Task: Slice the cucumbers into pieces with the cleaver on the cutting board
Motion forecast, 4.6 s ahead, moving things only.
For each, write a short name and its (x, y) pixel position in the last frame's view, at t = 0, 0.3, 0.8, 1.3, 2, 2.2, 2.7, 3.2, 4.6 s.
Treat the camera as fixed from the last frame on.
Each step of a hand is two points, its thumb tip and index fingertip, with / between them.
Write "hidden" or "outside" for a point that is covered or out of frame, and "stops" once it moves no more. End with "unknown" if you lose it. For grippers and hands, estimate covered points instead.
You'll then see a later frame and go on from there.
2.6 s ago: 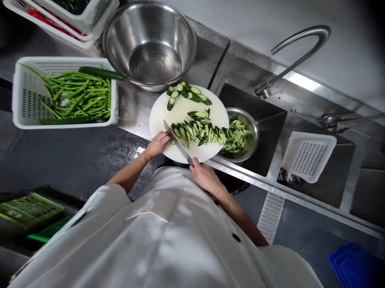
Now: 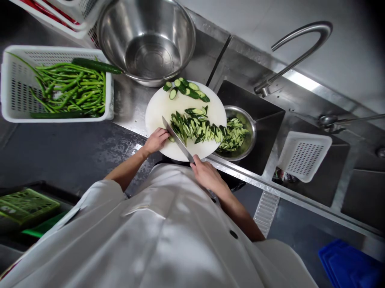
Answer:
cucumber chunk: (173, 94) (173, 94) (173, 94) (175, 89) (173, 125) (172, 135) (172, 136) (171, 137) hidden
cucumber chunk: (167, 86) (167, 86) (167, 86) (167, 86) (167, 86) (167, 86) (167, 86) (167, 86) (164, 129)
left hand: (166, 138)/(171, 138) (167, 138)/(170, 139) (166, 137)/(169, 139) (181, 93)/(173, 86) unknown

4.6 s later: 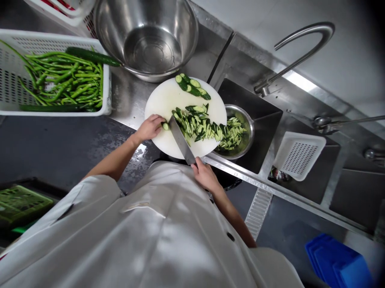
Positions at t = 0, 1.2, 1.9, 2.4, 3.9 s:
steel cleaver: (182, 142) (176, 134) (171, 130) (185, 150) (234, 122)
pile of thin cucumber slices: (199, 126) (199, 126) (199, 126) (199, 124) (251, 130)
left hand: (160, 127)/(166, 121) (163, 129)/(166, 130) (162, 128)/(165, 130) (184, 108)/(187, 99) (223, 91)/(217, 96)
right hand: (193, 165)/(193, 162) (185, 159)/(186, 153) (183, 155)/(184, 149) (201, 170)/(201, 173) (232, 145)/(228, 143)

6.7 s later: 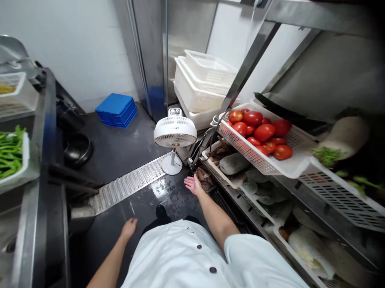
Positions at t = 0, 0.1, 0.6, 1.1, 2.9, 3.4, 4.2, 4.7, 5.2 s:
left hand: (141, 215)/(138, 223) (141, 193)/(140, 200) (158, 138)/(162, 140) (157, 128)/(164, 132) unknown
right hand: (195, 174)/(186, 177) (193, 167)/(185, 169) (191, 138)/(185, 137) (193, 141)/(184, 139) unknown

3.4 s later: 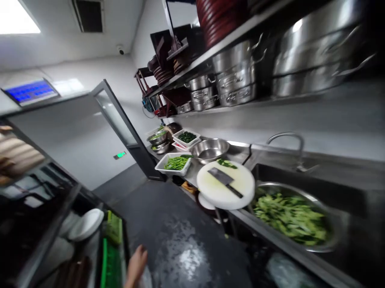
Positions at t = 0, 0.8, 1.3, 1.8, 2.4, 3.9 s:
steel cleaver: (223, 178) (229, 181) (236, 195) (248, 195) (240, 193) (232, 187)

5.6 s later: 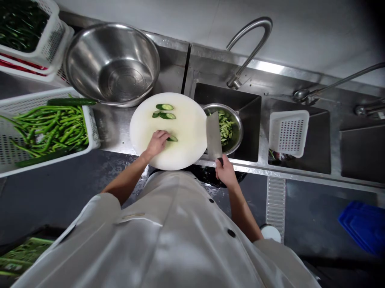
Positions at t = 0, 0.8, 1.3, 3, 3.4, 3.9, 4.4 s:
steel cleaver: hidden (177, 147) (176, 149) (207, 139) (185, 147) (179, 148) (175, 147)
cucumber chunk: (156, 114) (156, 114) (156, 114) (153, 126) (162, 137) (165, 139) (165, 140)
left hand: (162, 139)/(169, 136) (166, 145)/(171, 144) (165, 146)/(170, 144) (158, 127)/(157, 124) (161, 143)/(164, 139) (164, 142)/(168, 142) (163, 142)/(168, 142)

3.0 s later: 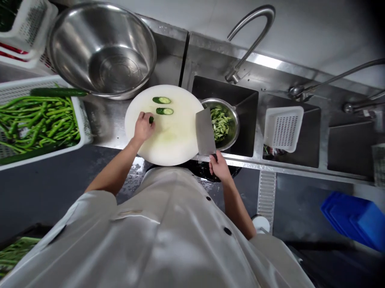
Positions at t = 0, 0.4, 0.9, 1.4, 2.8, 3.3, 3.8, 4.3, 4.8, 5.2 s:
steel cleaver: (206, 134) (183, 142) (178, 143) (173, 141) hidden (185, 142) (182, 142) (179, 141) (178, 140) (182, 148)
cucumber chunk: (151, 120) (160, 132) (164, 134) (165, 135) hidden hidden hidden hidden hidden hidden
cucumber chunk: (165, 111) (165, 111) (165, 111) (165, 111) (166, 115) (171, 135) (172, 136) (172, 133) (173, 134) (185, 131)
left hand: (155, 122)/(154, 117) (159, 138)/(161, 133) (162, 137)/(166, 137) (161, 136)/(166, 137) (167, 120)/(169, 114) (167, 136)/(172, 136) (167, 137)/(171, 137) (166, 136)/(171, 137) (166, 137)/(170, 138) (164, 111)/(163, 106)
right hand: (209, 154)/(209, 154) (197, 167)/(197, 163) (191, 168)/(191, 163) (188, 166)/(188, 163) unknown

